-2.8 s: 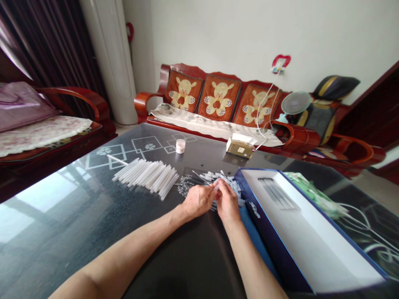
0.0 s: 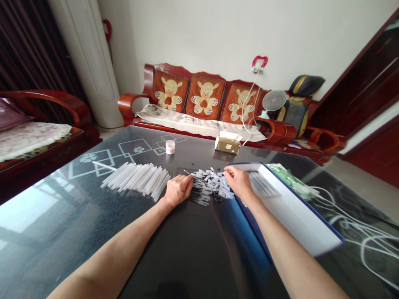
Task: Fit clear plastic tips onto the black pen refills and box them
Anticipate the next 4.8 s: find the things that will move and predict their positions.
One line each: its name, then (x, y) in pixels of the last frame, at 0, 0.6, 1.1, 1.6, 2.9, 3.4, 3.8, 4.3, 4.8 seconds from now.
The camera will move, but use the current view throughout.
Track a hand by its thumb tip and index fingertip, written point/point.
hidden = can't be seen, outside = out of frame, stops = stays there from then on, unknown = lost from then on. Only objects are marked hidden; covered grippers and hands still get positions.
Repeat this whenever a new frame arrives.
translucent pen barrel: hidden hidden hidden hidden (251, 165) (200, 178) (192, 181) (181, 183) (181, 183)
right hand: (225, 171)/(222, 169) (203, 166)/(201, 164) (204, 167)/(199, 167) (205, 163)/(200, 161) (248, 164)/(250, 162) (208, 174)/(214, 168) (204, 175)/(204, 179) (200, 180)/(200, 178) (200, 180)/(199, 177)

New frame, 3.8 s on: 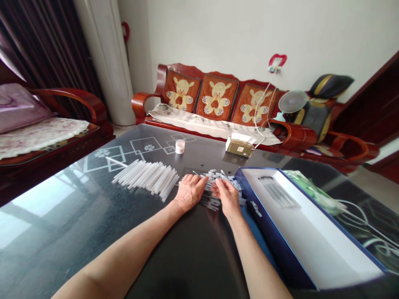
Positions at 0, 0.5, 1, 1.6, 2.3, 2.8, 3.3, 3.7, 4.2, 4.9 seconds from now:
translucent pen barrel: (202, 184) (191, 185) (191, 185) (191, 184) (191, 184) (189, 184) (189, 184) (190, 184) (184, 181) (194, 171)
right hand: (216, 179)/(215, 182) (212, 183)/(211, 181) (211, 184)/(210, 180) (212, 181)/(211, 184) (216, 182)/(216, 180) (233, 175)/(229, 176) (229, 175)/(225, 175) (210, 181)/(208, 183) (212, 182)/(209, 178) (209, 177)/(206, 174)

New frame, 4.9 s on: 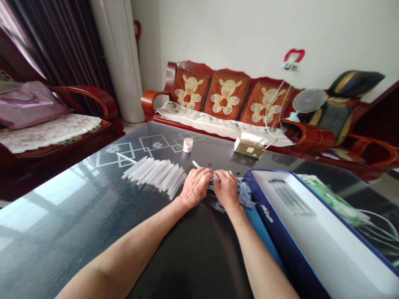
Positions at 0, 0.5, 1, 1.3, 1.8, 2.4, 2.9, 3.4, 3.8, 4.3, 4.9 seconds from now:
translucent pen barrel: (202, 170) (204, 170) (213, 187) (217, 189) (214, 202) (212, 204) (201, 175) (166, 165) hidden hidden hidden
clear plastic pen tip: hidden (232, 175) (226, 180) (222, 183) (223, 185) (223, 186) (231, 175) (232, 184) (229, 182) hidden hidden
left hand: (209, 179)/(214, 177) (206, 168)/(202, 167) (218, 188)/(215, 186) (220, 188)/(214, 189) (223, 190)/(220, 199) (228, 186)/(221, 197) (211, 176)/(206, 182) (172, 166)/(168, 166) (192, 174)/(189, 177) (207, 185)/(206, 185) (208, 186)/(207, 185)
right hand: (217, 177)/(214, 174) (230, 177)/(229, 177) (227, 178)/(227, 177) (224, 179)/(222, 179) (227, 180)/(222, 183) (226, 180)/(223, 182) (234, 180)/(232, 178) (229, 185)/(227, 181) (226, 185)/(224, 178) (237, 179)/(236, 175) (272, 182)/(268, 179)

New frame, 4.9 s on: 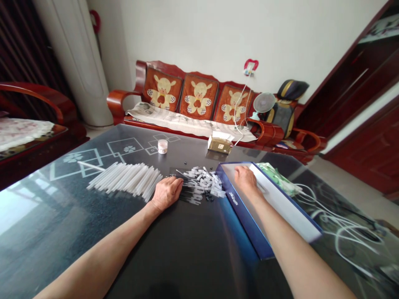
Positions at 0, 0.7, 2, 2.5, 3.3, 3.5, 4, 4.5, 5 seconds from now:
left hand: (182, 183)/(182, 182) (185, 186)/(186, 182) (187, 187)/(191, 181) (191, 190)/(189, 186) (189, 188)/(187, 185) stops

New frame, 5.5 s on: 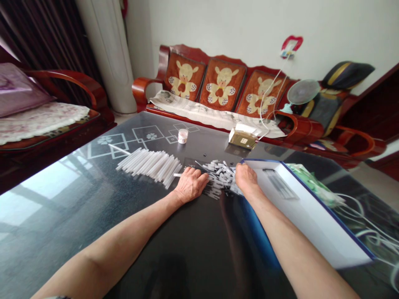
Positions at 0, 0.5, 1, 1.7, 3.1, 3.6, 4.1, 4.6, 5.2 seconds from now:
translucent pen barrel: (191, 176) (192, 176) (188, 174) (193, 170) (206, 177) (207, 177) (205, 183) (202, 175) (200, 173)
left hand: (208, 181)/(206, 178) (207, 180)/(209, 176) (209, 181)/(206, 179) (206, 179)/(212, 178) (206, 177)/(208, 172) (206, 180)/(210, 177) (213, 181)/(212, 189) (205, 178)/(208, 173) (205, 178)/(207, 172)
right hand: (240, 169)/(235, 170) (211, 178)/(209, 177) (214, 183)/(212, 178) (247, 174)/(242, 172) (216, 175)/(216, 176) (219, 175)/(218, 175) (240, 172)/(237, 171) (234, 167)/(231, 165) (236, 172)/(234, 174)

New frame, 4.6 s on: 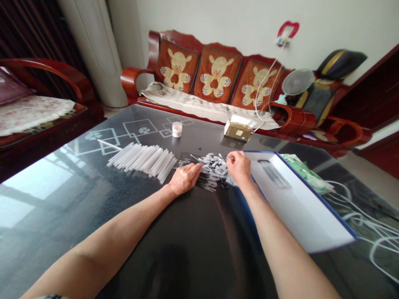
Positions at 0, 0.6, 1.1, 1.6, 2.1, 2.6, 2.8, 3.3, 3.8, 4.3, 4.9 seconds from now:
translucent pen barrel: (197, 168) (195, 167) (193, 159) (154, 146) hidden hidden hidden hidden hidden hidden hidden
left hand: (201, 171)/(203, 166) (200, 171)/(202, 165) (200, 168)/(202, 162) (155, 147)/(156, 147) (184, 158)/(183, 158) (195, 166)/(195, 165) stops
right hand: (229, 159)/(227, 157) (231, 164)/(229, 166) (222, 178)/(219, 174) (221, 179)/(217, 177) (220, 179)/(216, 178) (223, 178)/(217, 173) (259, 161)/(253, 157) (267, 174)/(268, 169) (265, 173)/(276, 171) (262, 181)/(266, 172) (262, 186)/(262, 181)

